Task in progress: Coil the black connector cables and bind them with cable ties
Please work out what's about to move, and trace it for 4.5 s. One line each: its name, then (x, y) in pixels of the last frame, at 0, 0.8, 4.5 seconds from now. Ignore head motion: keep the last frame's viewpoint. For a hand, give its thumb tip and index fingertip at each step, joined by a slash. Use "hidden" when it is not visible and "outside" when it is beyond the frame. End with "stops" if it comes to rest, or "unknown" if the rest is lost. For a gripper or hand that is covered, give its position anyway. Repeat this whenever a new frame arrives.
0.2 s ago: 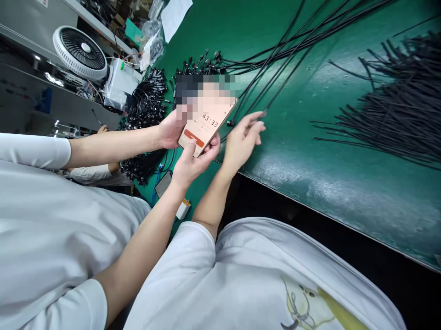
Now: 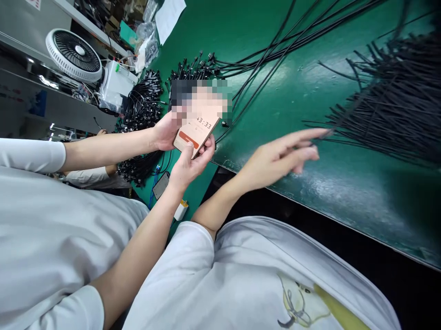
black connector cable: (306, 67) (360, 98) (418, 218)
left hand: (192, 144)/(208, 135) (186, 114)/(203, 125) (406, 247)/outside

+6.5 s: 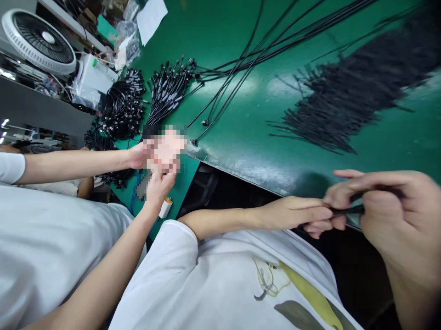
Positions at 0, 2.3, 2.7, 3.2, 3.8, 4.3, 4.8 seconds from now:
black connector cable: (358, 202) hidden hidden hidden (306, 170) (330, 159) (312, 162)

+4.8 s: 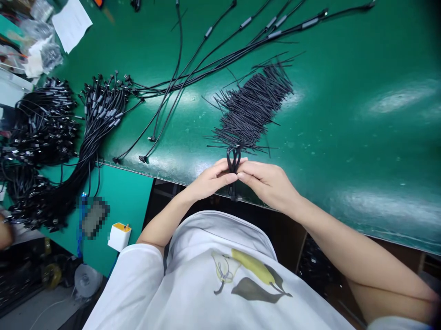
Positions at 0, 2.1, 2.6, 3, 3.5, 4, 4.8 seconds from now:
black connector cable: (196, 70) (188, 70) (225, 116) (170, 84) (213, 162) (190, 140) (219, 163)
left hand: (238, 176)/(250, 165) (145, 148)/(146, 150) (175, 180)/(184, 180) (145, 160)/(153, 150) (167, 171)/(178, 175) (155, 156)/(164, 151) (193, 162)/(199, 178)

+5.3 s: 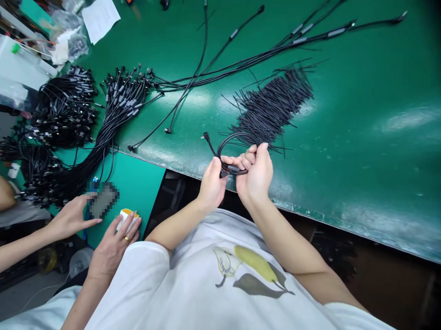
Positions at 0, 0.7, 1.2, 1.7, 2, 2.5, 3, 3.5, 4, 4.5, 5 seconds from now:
black connector cable: (233, 156) (256, 176) (249, 178) (247, 193) (252, 200) (247, 194) (248, 154) (258, 164) (266, 164) (255, 175) (249, 170)
black twist tie: hidden hidden hidden hidden hidden hidden (275, 147) (250, 163) (249, 165) (249, 167) (248, 169)
left hand: (214, 153)/(227, 164) (252, 195)/(241, 191) (244, 188)/(245, 192) (265, 193)/(256, 201) (267, 188)/(271, 206) (266, 182)/(267, 199) (251, 158)/(248, 166) (262, 168)/(265, 166) (252, 172)/(261, 168) (253, 178)/(260, 177) (249, 164)/(256, 172)
right hand: (275, 138)/(251, 154) (247, 169)/(244, 168) (252, 182)/(250, 173) (259, 186)/(261, 185) (267, 182)/(270, 187) (264, 180)/(263, 184) (288, 153)/(293, 155) (261, 180)/(259, 178) (258, 179)/(249, 174) (260, 182)/(259, 182) (252, 172)/(254, 179)

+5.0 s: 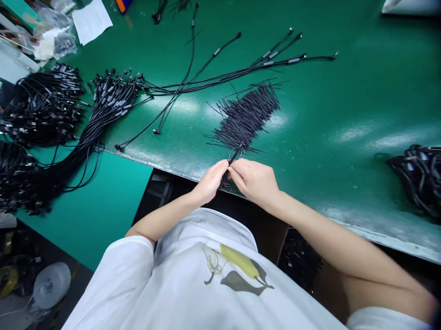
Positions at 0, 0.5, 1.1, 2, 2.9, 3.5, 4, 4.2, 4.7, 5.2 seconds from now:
black connector cable: (230, 167) (227, 182) (236, 175) (227, 159) outside hidden hidden hidden hidden hidden
black connector cable: (189, 70) (189, 70) (189, 70) (189, 70) (209, 54) (219, 94) (249, 173) (243, 182) (206, 160) (223, 189)
black twist tie: (229, 166) (227, 185) (234, 179) hidden hidden hidden hidden hidden hidden hidden
left hand: (229, 161)/(235, 168) (233, 170)/(246, 173) (237, 180)/(246, 170) (228, 153)/(238, 158) (180, 130)/(180, 127) (158, 166)/(158, 178) (234, 184)/(240, 184) (227, 185)/(229, 192) (174, 151)/(184, 153) (222, 181)/(226, 181)
right hand: (232, 167)/(234, 175) (233, 181)/(238, 191) (236, 180)/(237, 188) (231, 174)/(232, 160) (409, 159)/outside outside (258, 186)/(263, 188) (272, 174)/(275, 171) (309, 165)/(301, 153) unknown

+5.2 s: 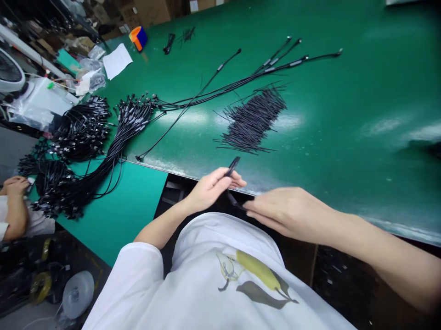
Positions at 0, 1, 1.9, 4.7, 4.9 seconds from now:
black connector cable: (232, 182) (243, 178) (254, 170) (245, 166) (243, 164)
left hand: (231, 177)/(235, 178) (245, 197)/(242, 193) (255, 185)/(248, 196) (244, 163)/(241, 170) (249, 168)/(250, 164)

